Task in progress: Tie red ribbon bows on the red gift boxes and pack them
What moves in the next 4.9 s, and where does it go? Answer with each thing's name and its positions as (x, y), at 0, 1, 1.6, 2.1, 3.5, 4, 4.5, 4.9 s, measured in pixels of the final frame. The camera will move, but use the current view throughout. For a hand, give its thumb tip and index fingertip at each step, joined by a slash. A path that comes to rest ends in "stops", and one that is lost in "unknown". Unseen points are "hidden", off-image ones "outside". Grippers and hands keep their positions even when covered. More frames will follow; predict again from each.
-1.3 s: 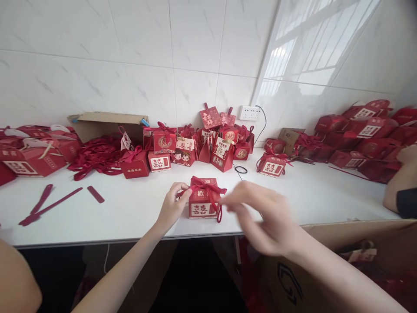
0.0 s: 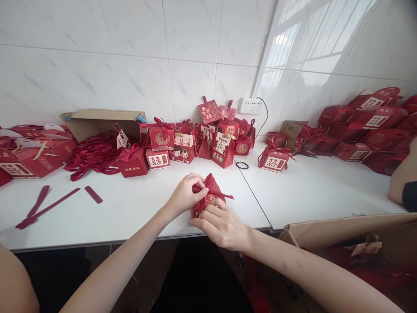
left hand: (207, 189)/(203, 192) (207, 189)/(204, 191) (191, 188)/(195, 184) (195, 184)/(190, 191) (193, 191)/(194, 191) (192, 183)/(193, 181) (192, 188)/(190, 177) (196, 183)/(192, 178)
right hand: (202, 221)/(192, 222) (220, 197)/(233, 207) (212, 185)/(207, 182) (210, 185)/(220, 187) (200, 208)/(198, 208) (210, 207)/(205, 211) (213, 206)/(205, 209) (209, 212)/(205, 212)

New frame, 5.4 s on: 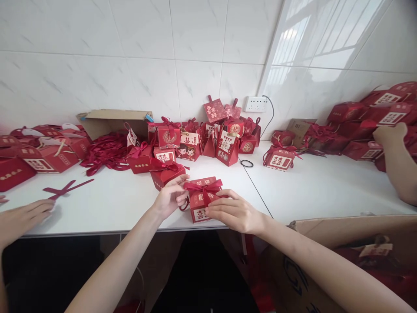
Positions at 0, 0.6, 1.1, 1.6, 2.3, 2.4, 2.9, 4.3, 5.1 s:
red gift box with cream label and cord handles: (204, 199) (207, 202) (209, 202) (210, 203) (247, 189) (276, 191) outside hidden hidden
red gift box with gold emblem and satin bow: (166, 177) (166, 177) (166, 177) (166, 177) (166, 177) (166, 177) (166, 177) (166, 177) (196, 203)
left hand: (188, 187)/(190, 179) (198, 184)/(195, 188) (203, 188)/(198, 188) (201, 189)/(197, 183) (227, 197)/(227, 196) (276, 232)/(287, 239) (339, 268)/(358, 278) (301, 241)/(313, 234) (190, 184)/(198, 176)
right hand: (216, 216)/(205, 216) (213, 221)/(211, 222) (219, 212)/(223, 221) (217, 214)/(226, 216) (245, 208)/(262, 168) (270, 212)/(308, 175) outside (380, 266)/(382, 265) (229, 186)/(226, 187)

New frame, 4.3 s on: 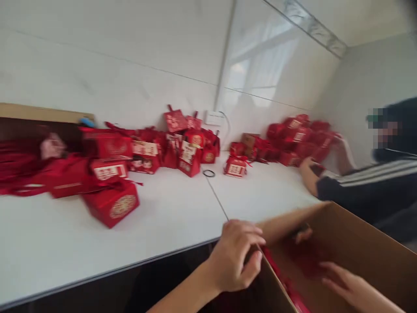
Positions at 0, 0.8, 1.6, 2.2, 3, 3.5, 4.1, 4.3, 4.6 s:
red gift box with gold emblem and satin bow: (112, 203) (149, 229) (169, 235) (173, 235) (175, 230) stops
left hand: (252, 251)/(260, 241) (137, 208)/(150, 196) (166, 224)/(166, 217) (176, 217)/(178, 220) (178, 217)/(177, 215) (178, 216)/(178, 217) (156, 208)/(159, 206) (160, 206)/(140, 231) (161, 211)/(144, 230)
right hand: (307, 252)/(308, 250) (185, 204)/(183, 204) (184, 211)/(192, 219) (182, 238)/(193, 255) (169, 258)/(170, 241) (143, 272)/(150, 277) (189, 199)/(187, 199) (174, 193)/(178, 203) (178, 198)/(186, 209)

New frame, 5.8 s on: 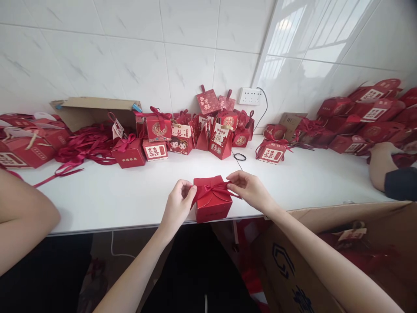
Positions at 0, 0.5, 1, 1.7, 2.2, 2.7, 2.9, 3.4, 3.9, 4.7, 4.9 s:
left hand: (195, 186)/(191, 190) (194, 191)/(197, 186) (214, 190)/(212, 192) (214, 190)/(213, 192) (214, 189)/(213, 191) (215, 188)/(213, 191) (215, 188)/(213, 191) (216, 189)/(214, 191) (201, 187)/(204, 186) (209, 180)/(208, 186) (211, 181)/(211, 187)
right hand: (227, 183)/(228, 180) (203, 213)/(197, 199) (211, 215)/(202, 215) (232, 192)/(234, 199) (228, 197)/(231, 197) (232, 190)/(232, 196) (232, 190)/(234, 200) (231, 214)/(241, 226) (215, 214)/(213, 203) (214, 212)/(208, 205) (215, 212)/(208, 205)

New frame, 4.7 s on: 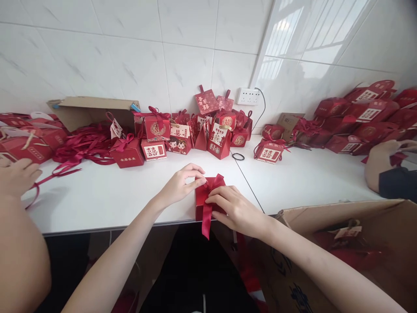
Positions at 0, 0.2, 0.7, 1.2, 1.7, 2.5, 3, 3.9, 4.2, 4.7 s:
left hand: (207, 179)/(206, 186) (209, 180)/(209, 187) (206, 186)/(203, 187) (211, 181)/(206, 187) (210, 179)/(208, 180) (205, 181)/(210, 182) (215, 192)/(212, 194) (204, 182)/(195, 194) (201, 183)/(192, 196) (202, 182)/(191, 196)
right hand: (212, 211)/(206, 204) (213, 211)/(206, 204) (214, 211)/(206, 204) (214, 211)/(205, 204) (214, 210)/(206, 204) (209, 211)/(207, 210) (201, 211)/(200, 213) (225, 188)/(233, 198) (227, 190)/(234, 198) (227, 184)/(234, 197)

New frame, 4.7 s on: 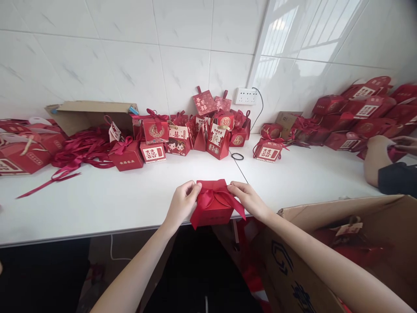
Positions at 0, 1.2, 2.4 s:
left hand: (202, 183)/(191, 197) (205, 183)/(201, 192) (207, 181)/(202, 191)
right hand: (227, 184)/(235, 197) (231, 199)/(234, 192) (224, 211)/(222, 177)

